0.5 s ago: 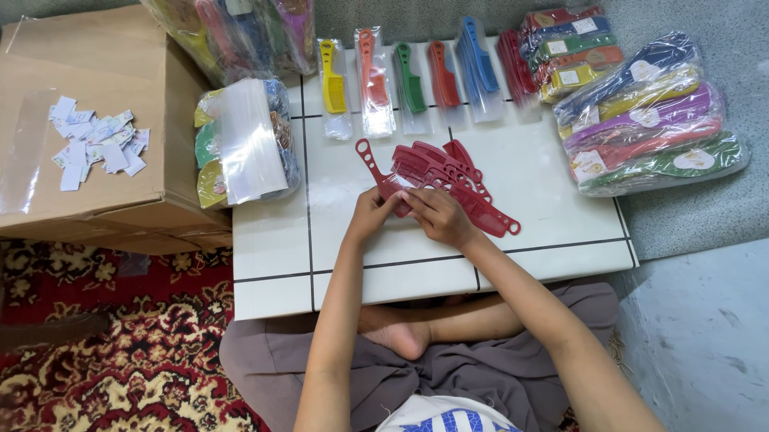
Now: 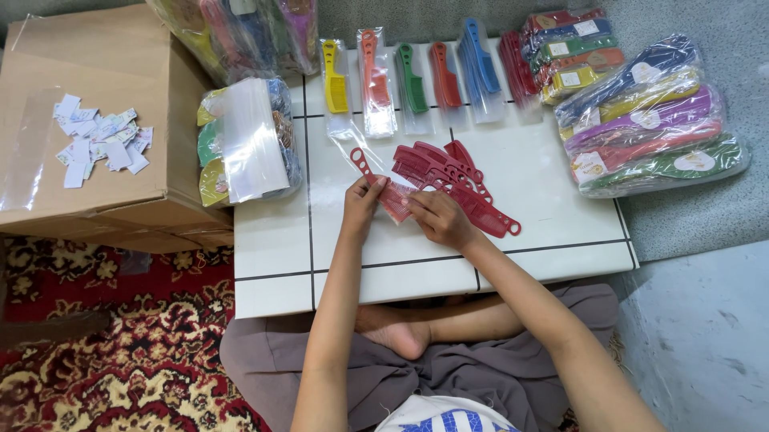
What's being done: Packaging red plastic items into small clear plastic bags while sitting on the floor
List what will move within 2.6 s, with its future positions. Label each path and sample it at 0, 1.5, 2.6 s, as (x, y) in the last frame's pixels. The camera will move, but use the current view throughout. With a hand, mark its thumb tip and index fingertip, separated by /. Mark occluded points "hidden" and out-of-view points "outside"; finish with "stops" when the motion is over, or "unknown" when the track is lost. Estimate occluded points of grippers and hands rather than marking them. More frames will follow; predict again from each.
red plastic comb: (380, 187) (381, 183) (420, 202)
small clear plastic bag: (373, 172) (384, 180) (409, 193)
left hand: (388, 177)/(391, 178) (405, 186)/(401, 194) (405, 193)/(403, 181)
right hand: (409, 214)/(403, 205) (405, 216)/(398, 201) (446, 180)/(442, 178)

